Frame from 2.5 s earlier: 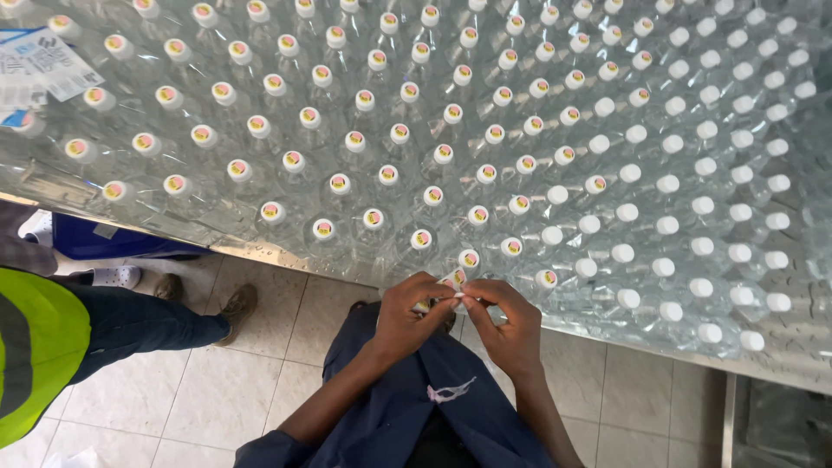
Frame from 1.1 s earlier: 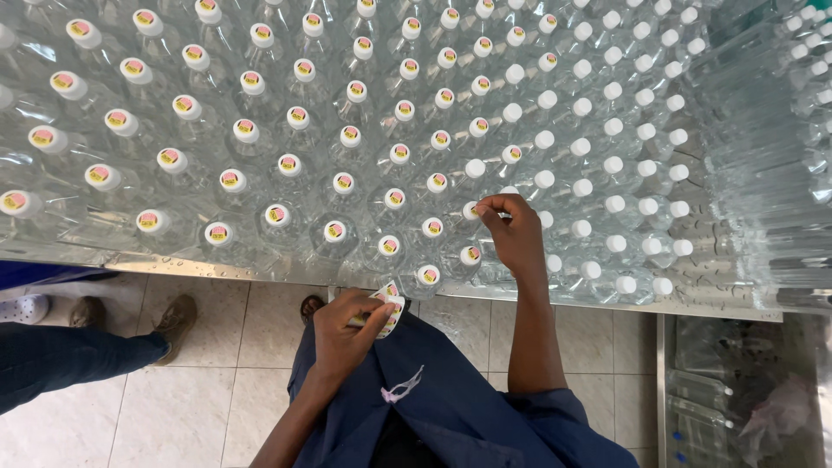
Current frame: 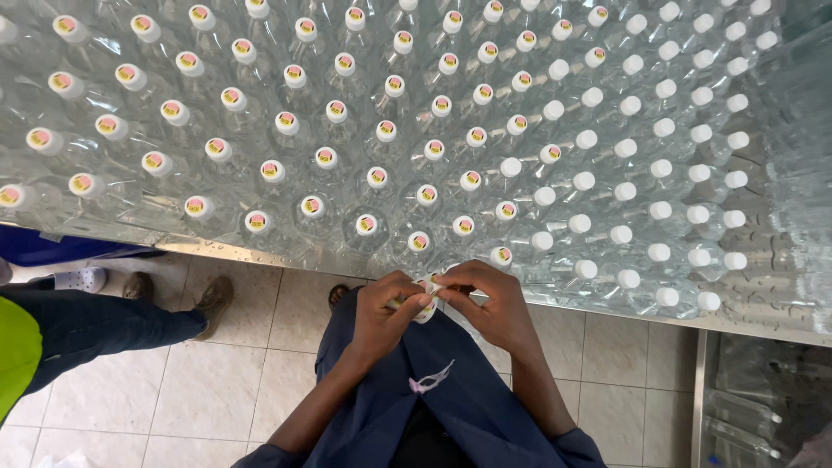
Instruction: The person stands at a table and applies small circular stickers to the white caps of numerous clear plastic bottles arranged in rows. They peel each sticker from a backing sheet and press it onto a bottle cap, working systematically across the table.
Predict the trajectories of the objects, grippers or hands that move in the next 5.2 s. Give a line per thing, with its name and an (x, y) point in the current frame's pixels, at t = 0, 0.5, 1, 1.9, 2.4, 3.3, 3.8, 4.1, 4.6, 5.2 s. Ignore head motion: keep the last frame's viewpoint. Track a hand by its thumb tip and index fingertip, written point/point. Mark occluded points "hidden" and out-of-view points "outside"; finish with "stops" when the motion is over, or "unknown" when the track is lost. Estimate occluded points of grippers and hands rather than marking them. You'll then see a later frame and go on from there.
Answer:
strip of round stickers: (424, 296) (410, 266) (429, 289) (416, 291) (414, 292) (406, 285) (419, 302) (472, 320) (485, 349) (482, 356)
round pink and yellow sticker: hidden hidden (452, 272) (514, 165) (512, 165) (552, 155) stops
round pink and yellow sticker: hidden hidden hidden hidden hidden hidden (433, 294) (490, 306) (541, 240) (538, 236)
left hand: (429, 290)/(429, 295) (433, 291)/(423, 256) (439, 295)/(428, 296) (426, 291)/(418, 295) (423, 291)/(416, 297) (418, 301)/(414, 286) (431, 313)/(429, 307) (476, 317)/(472, 314) (489, 336)/(484, 343) (484, 344)/(480, 342)
right hand: (438, 293)/(436, 279) (449, 286)/(440, 279) (456, 275)/(454, 267) (517, 166)/(521, 162) (513, 160)/(524, 158) (427, 291)/(424, 282) (436, 306)/(434, 299) (491, 306)/(491, 303) (547, 234)/(545, 235) (537, 228)/(534, 216)

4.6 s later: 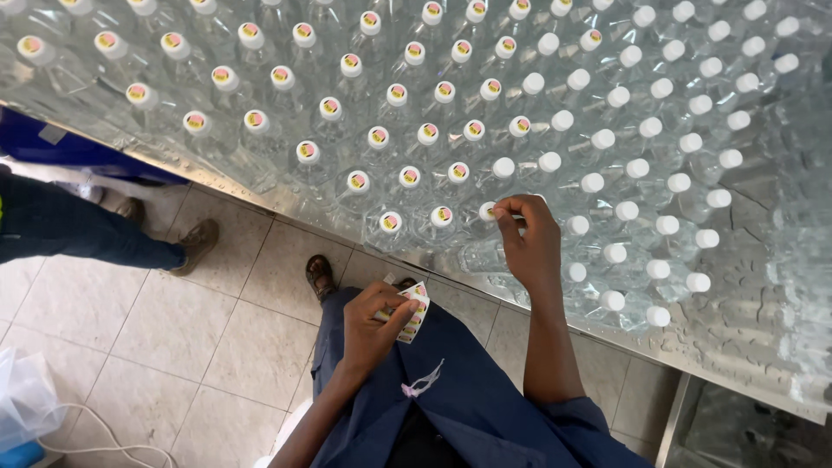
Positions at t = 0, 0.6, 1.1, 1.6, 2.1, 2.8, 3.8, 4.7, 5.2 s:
strip of round stickers: (411, 312) (405, 317) (388, 302) (390, 269) (387, 263) (399, 287) (397, 286) (432, 289) (445, 282)
round pink and yellow sticker: hidden hidden hidden hidden hidden (426, 262) (526, 250) stops
left hand: (417, 299)/(412, 307) (408, 304)/(407, 304) (392, 287)/(389, 291) (399, 287)/(395, 265) (400, 278)/(401, 255) (410, 287)/(401, 288) (404, 278)/(398, 290) (437, 284)/(429, 293) (452, 291)/(453, 279)
right hand: (499, 208)/(498, 209) (492, 200)/(495, 191) (462, 245)/(464, 230) (411, 272)/(411, 259) (409, 271)/(408, 263) (427, 267)/(430, 264) (534, 248)/(534, 248) (439, 297)/(444, 275) (463, 295)/(465, 280)

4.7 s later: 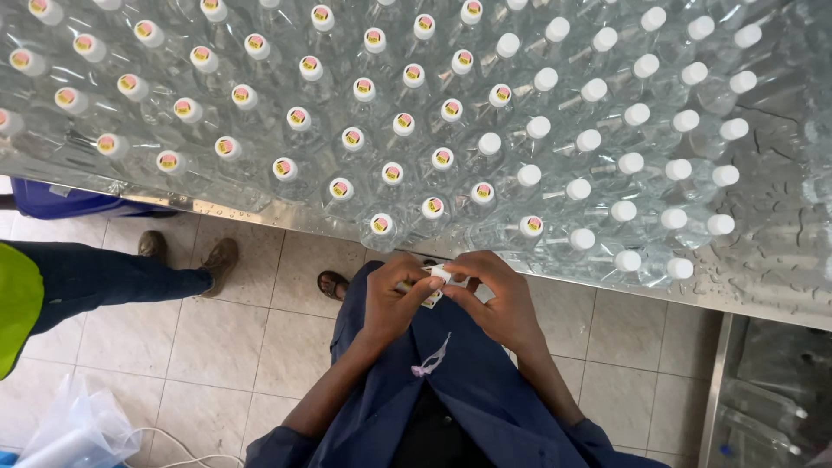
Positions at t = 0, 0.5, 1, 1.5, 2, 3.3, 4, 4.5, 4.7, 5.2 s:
strip of round stickers: (435, 281) (447, 271) (442, 277) (413, 280) (401, 267) (404, 272) (405, 262) (410, 271) (406, 267) (403, 262)
round pink and yellow sticker: hidden hidden (452, 271) (530, 177) stops
round pink and yellow sticker: hidden hidden hidden hidden hidden hidden (417, 254) (497, 145) stops
left hand: (439, 275)/(434, 285) (456, 279)/(456, 267) (455, 286)/(447, 282) (420, 280)/(413, 282) (408, 269)/(400, 274) (416, 266)/(410, 270) (421, 271)/(415, 265) (415, 273)/(407, 277) (412, 269)/(404, 274) (410, 265)/(400, 273)
right hand: (443, 288)/(444, 265) (467, 282)/(467, 267) (459, 278)/(457, 276) (536, 178)/(537, 174) (536, 176)/(536, 173) (415, 276)/(414, 254) (422, 264)/(422, 255) (503, 143)/(506, 141) (502, 139)/(503, 137) (503, 129)/(507, 120)

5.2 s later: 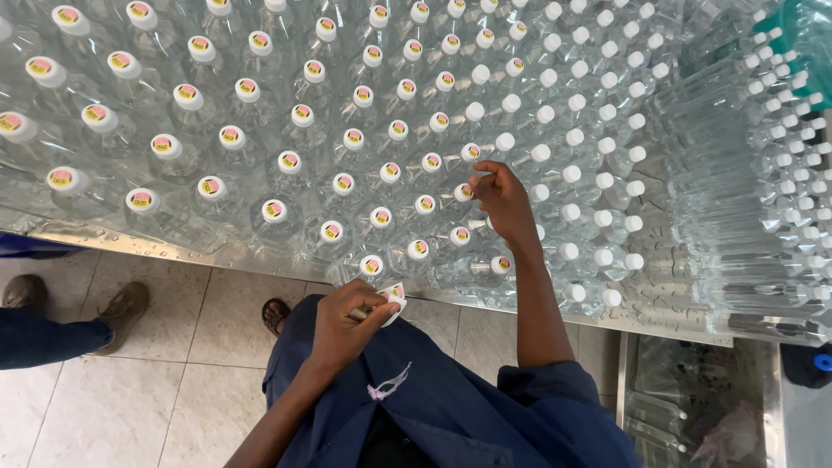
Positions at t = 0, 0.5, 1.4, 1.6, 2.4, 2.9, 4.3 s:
strip of round stickers: (390, 302) (403, 301) (445, 309) (447, 310) (439, 315) (437, 317) (353, 345)
round pink and yellow sticker: hidden hidden (478, 302) (518, 279) (510, 182) (509, 181) (517, 197)
left hand: (398, 304)/(387, 312) (412, 302)/(401, 307) (453, 312)/(447, 310) (451, 314)/(447, 316) (445, 316)/(438, 323) (442, 315)/(436, 322) (354, 329)/(354, 331)
right hand: (473, 179)/(474, 171) (449, 274)/(451, 252) (459, 312)/(461, 302) (494, 276)/(497, 273) (505, 174)/(503, 172) (507, 169)/(510, 157) (495, 403)/(492, 400)

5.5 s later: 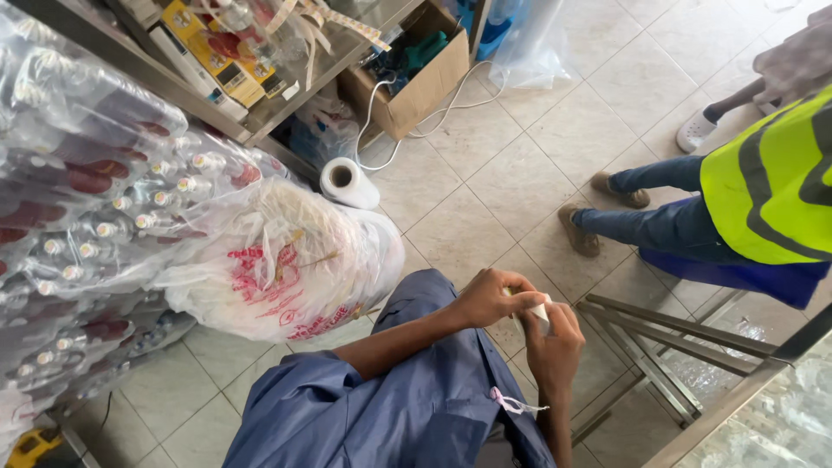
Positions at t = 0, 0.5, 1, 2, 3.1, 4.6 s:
strip of round stickers: (517, 298) (541, 343) outside outside outside outside
empty white backing paper strip: (538, 312) (569, 364) outside hidden hidden hidden
left hand: (545, 298)/(538, 306) (559, 371)/(543, 359) outside outside outside outside
right hand: (523, 307)/(529, 309) (592, 359)/(575, 357) outside outside outside outside

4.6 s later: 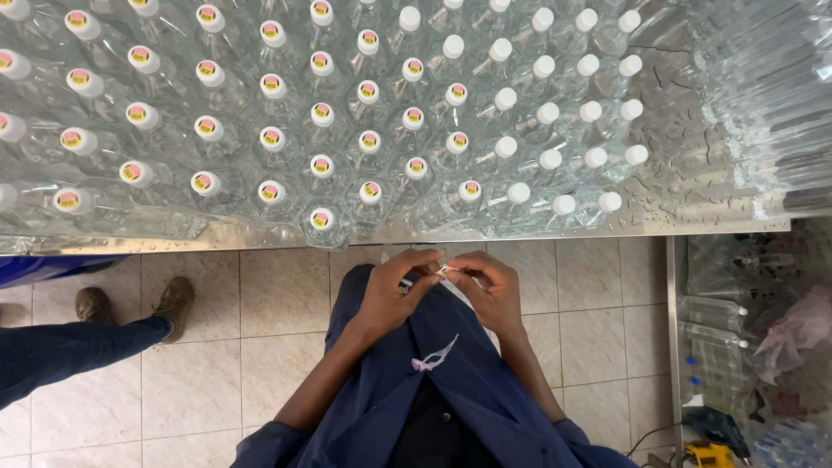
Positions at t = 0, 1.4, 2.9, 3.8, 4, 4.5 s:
strip of round stickers: (432, 272) (492, 257) (527, 266) (471, 256) stops
round pink and yellow sticker: (443, 269) (526, 254) (619, 197) stops
left hand: (438, 275)/(440, 251) (497, 264)/(500, 243) (529, 271)/(525, 249) (476, 254)/(477, 232) (472, 255)/(474, 240) (471, 251)/(477, 243)
right hand: (449, 272)/(449, 262) (518, 255)/(517, 251) (616, 238)/(609, 230) (481, 253)/(485, 248) stops

